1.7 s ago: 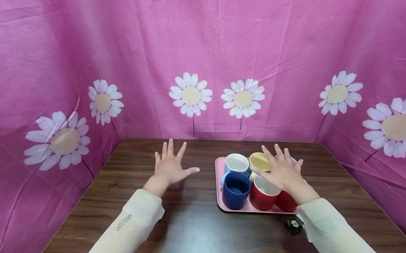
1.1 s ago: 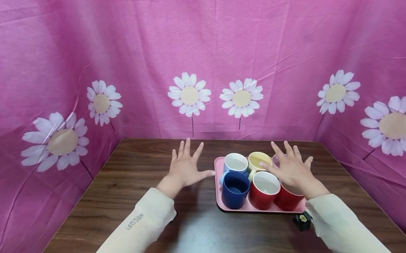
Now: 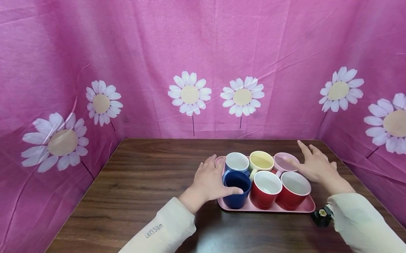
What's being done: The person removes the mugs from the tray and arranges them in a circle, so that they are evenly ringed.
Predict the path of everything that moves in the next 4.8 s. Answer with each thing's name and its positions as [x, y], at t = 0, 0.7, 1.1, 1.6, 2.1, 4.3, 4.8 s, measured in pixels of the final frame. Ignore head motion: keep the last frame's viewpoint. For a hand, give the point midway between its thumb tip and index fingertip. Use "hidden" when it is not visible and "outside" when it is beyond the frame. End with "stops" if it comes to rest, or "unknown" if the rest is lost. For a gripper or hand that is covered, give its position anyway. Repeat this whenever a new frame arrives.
dark blue mug: [237, 190] [237, 190] [237, 190] [238, 189] [238, 189] [195, 163] [182, 158]
left hand: [238, 175] [240, 181] [240, 185] [242, 185] [242, 185] [198, 159] [184, 153]
right hand: [300, 149] [313, 156] [316, 167] [316, 178] [312, 187] unknown

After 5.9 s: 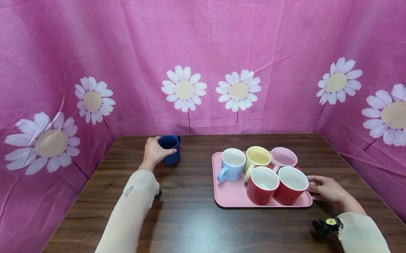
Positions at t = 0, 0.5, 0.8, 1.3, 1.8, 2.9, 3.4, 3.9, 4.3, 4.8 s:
left hand: [170, 144] [170, 144] [170, 143] [174, 139] [192, 146] [249, 172] [265, 184] [271, 182] stops

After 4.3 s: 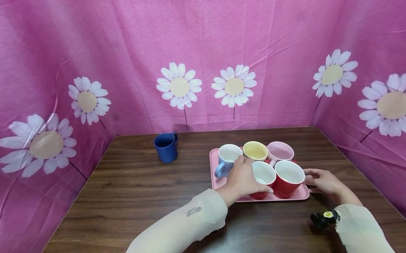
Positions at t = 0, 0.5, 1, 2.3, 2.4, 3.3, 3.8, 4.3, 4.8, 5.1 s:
red mug with white interior: [261, 180] [261, 180] [261, 173] [206, 142] [201, 141] [149, 137] [136, 144] [139, 152] [142, 155] [144, 157]
left hand: [268, 178] [268, 177] [268, 167] [211, 134] [204, 133] [149, 131] [135, 137] [137, 146] [141, 150] [143, 150]

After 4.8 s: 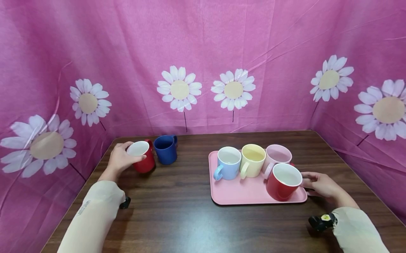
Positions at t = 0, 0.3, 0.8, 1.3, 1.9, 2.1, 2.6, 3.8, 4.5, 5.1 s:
left hand: [141, 151] [143, 152] [145, 152] [145, 152] [139, 141] [140, 133] [166, 123] [250, 138] [287, 161] [294, 176]

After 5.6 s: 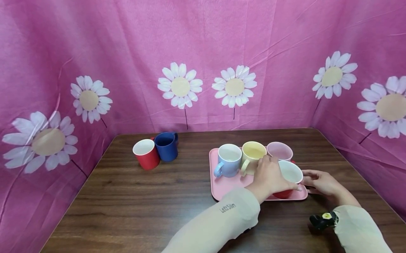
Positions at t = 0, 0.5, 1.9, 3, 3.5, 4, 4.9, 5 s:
red mug with white interior: [285, 179] [286, 180] [286, 160] [215, 133] [195, 142] [190, 154] [186, 152] [185, 152]
left hand: [295, 175] [296, 177] [294, 156] [219, 125] [198, 135] [193, 150] [187, 147] [187, 146]

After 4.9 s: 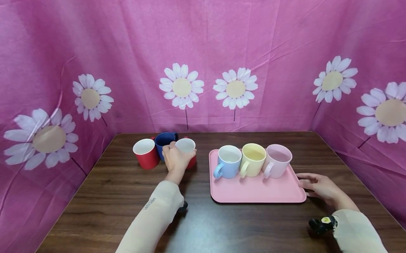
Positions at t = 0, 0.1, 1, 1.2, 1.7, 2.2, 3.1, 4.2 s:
left hand: [188, 147] [187, 147] [186, 143] [186, 141] [192, 138] [209, 148] [220, 167] [224, 173]

